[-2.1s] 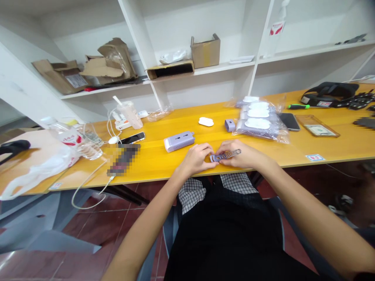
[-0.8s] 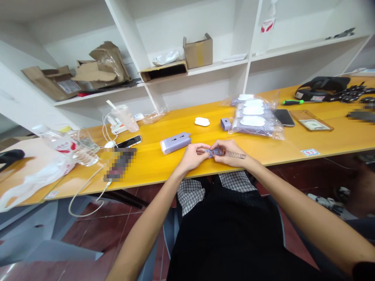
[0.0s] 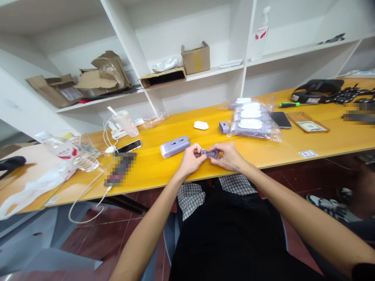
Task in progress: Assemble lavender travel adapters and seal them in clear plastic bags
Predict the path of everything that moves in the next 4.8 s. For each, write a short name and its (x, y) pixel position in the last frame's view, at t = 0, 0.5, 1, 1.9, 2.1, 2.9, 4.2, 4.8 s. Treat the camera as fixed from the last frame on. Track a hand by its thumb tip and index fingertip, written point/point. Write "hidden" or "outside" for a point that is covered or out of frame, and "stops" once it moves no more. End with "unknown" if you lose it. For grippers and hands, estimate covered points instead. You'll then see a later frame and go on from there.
left hand: (207, 156)/(199, 154) (207, 156)/(198, 156) (210, 157)/(210, 149) (212, 157)/(210, 151) (212, 159)/(210, 150) (210, 155)/(211, 149) (215, 156)/(215, 155) (213, 157)/(215, 158)
right hand: (211, 159)/(208, 155) (211, 158)/(208, 155) (209, 155)/(207, 150) (215, 157)/(213, 142) (215, 158)/(213, 141) (215, 151)/(214, 145) (221, 132)/(220, 129) (220, 138)/(220, 136)

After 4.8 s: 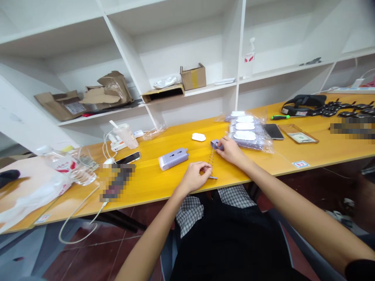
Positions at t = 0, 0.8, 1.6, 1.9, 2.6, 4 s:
lavender plastic end cap: (216, 144) (216, 148) stops
left hand: (211, 169)/(212, 170) (210, 170)/(209, 175) (210, 169)/(208, 175) (210, 169)/(208, 175) (209, 167)/(207, 174) (208, 168)/(202, 176)
right hand: (217, 150)/(217, 148) (221, 154)/(224, 148) (219, 158)/(222, 152) (220, 153)/(224, 148) (219, 156)/(223, 152) (218, 157)/(222, 152)

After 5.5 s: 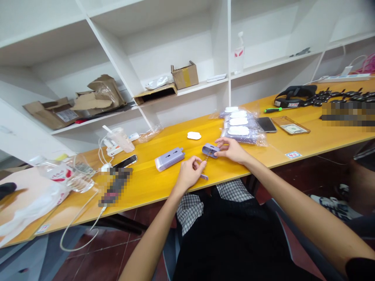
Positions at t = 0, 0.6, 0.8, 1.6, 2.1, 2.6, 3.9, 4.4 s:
metal spring with small lavender plate: (204, 168) (202, 159) (201, 155) (210, 160) (205, 152) (208, 151) hidden hidden
lavender plastic main body: (169, 159) (170, 160) (171, 157) (188, 166) (187, 159) (195, 158) stops
lavender plastic end cap: (210, 151) (218, 146) (219, 145) (218, 145) (215, 146) (213, 148) stops
left hand: (205, 162)/(203, 165) (186, 155)/(184, 152) (176, 161)/(171, 149) (188, 177)/(189, 162) (190, 168)/(186, 155) (197, 167)/(193, 154) stops

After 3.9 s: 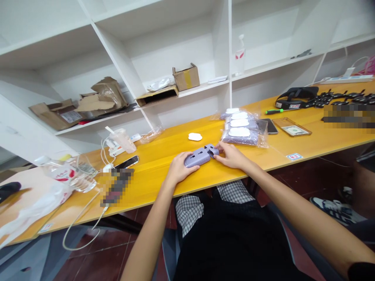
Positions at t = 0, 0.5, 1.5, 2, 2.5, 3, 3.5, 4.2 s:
right hand: (214, 156)/(215, 151) (216, 156)/(209, 146) (215, 157)/(206, 148) (215, 157)/(207, 149) (216, 156)/(207, 147) (215, 156)/(207, 150) (214, 163)/(208, 141) (211, 171)/(208, 149)

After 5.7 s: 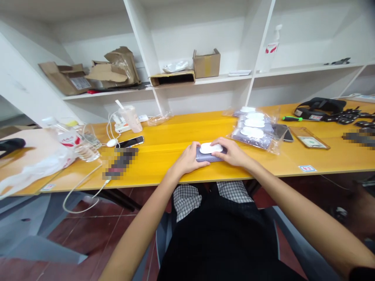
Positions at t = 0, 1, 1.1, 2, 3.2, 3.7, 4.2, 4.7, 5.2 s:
lavender plastic main body: (209, 155) (210, 155) (211, 155) (210, 157) (207, 151) (207, 150) (207, 152) (214, 149) (222, 150)
lavender plastic end cap: (223, 154) (226, 155) (226, 154) (226, 156) (223, 151) (224, 150) (223, 153) (229, 153) (240, 153)
white oval plate: (210, 148) (211, 149) (211, 149) (208, 151) (208, 145) (208, 144) (207, 146) (215, 143) (222, 143)
clear plastic bag: (159, 119) (159, 119) (159, 119) (159, 119) (161, 117) (169, 109) (168, 117) (182, 137) (187, 140)
left hand: (209, 164)/(202, 147) (208, 164)/(204, 141) (208, 164)/(204, 141) (207, 166)/(205, 145) (166, 127)/(163, 120) (163, 122)/(160, 114) (178, 121)/(176, 117) (181, 127)/(183, 122) (192, 149)/(195, 142)
right hand: (212, 152)/(210, 146) (225, 147)/(223, 149) (224, 148)/(222, 151) (217, 154)/(216, 151) (219, 159)/(217, 145) (219, 159)/(216, 144) (219, 159)/(216, 145) (223, 160)/(224, 144) (228, 159)/(230, 145)

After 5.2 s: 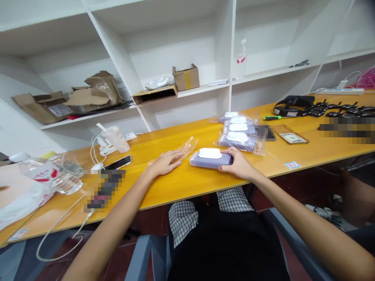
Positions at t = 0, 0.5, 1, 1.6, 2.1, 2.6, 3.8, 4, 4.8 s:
lavender plastic main body: (211, 160) (206, 167) (217, 151) (214, 157) (213, 161) (214, 162) (211, 163) (211, 164) (213, 158)
lavender plastic end cap: (228, 160) (222, 167) (234, 157) (231, 160) (228, 162) (229, 163) (226, 164) (226, 166) (228, 159)
white oval plate: (210, 153) (205, 161) (220, 143) (214, 150) (213, 155) (212, 155) (211, 157) (210, 159) (211, 152)
clear plastic bag: (175, 155) (178, 150) (178, 159) (185, 162) (178, 157) (174, 155) (174, 149) (173, 151) (182, 153)
left hand: (182, 163)/(184, 155) (172, 152)/(175, 147) (174, 165)/(186, 166) (196, 165)/(197, 159) (187, 155)/(187, 156) (197, 158)/(195, 158) (199, 152)/(198, 155) (202, 160)/(201, 155) (172, 140)/(171, 137)
right hand: (218, 168)/(218, 153) (215, 178)/(209, 156) (221, 160)/(225, 145) (218, 166)/(220, 149) (217, 170)/(218, 154) (218, 170)/(217, 154) (217, 172)/(213, 155) (216, 173)/(212, 155) (218, 166)/(220, 151)

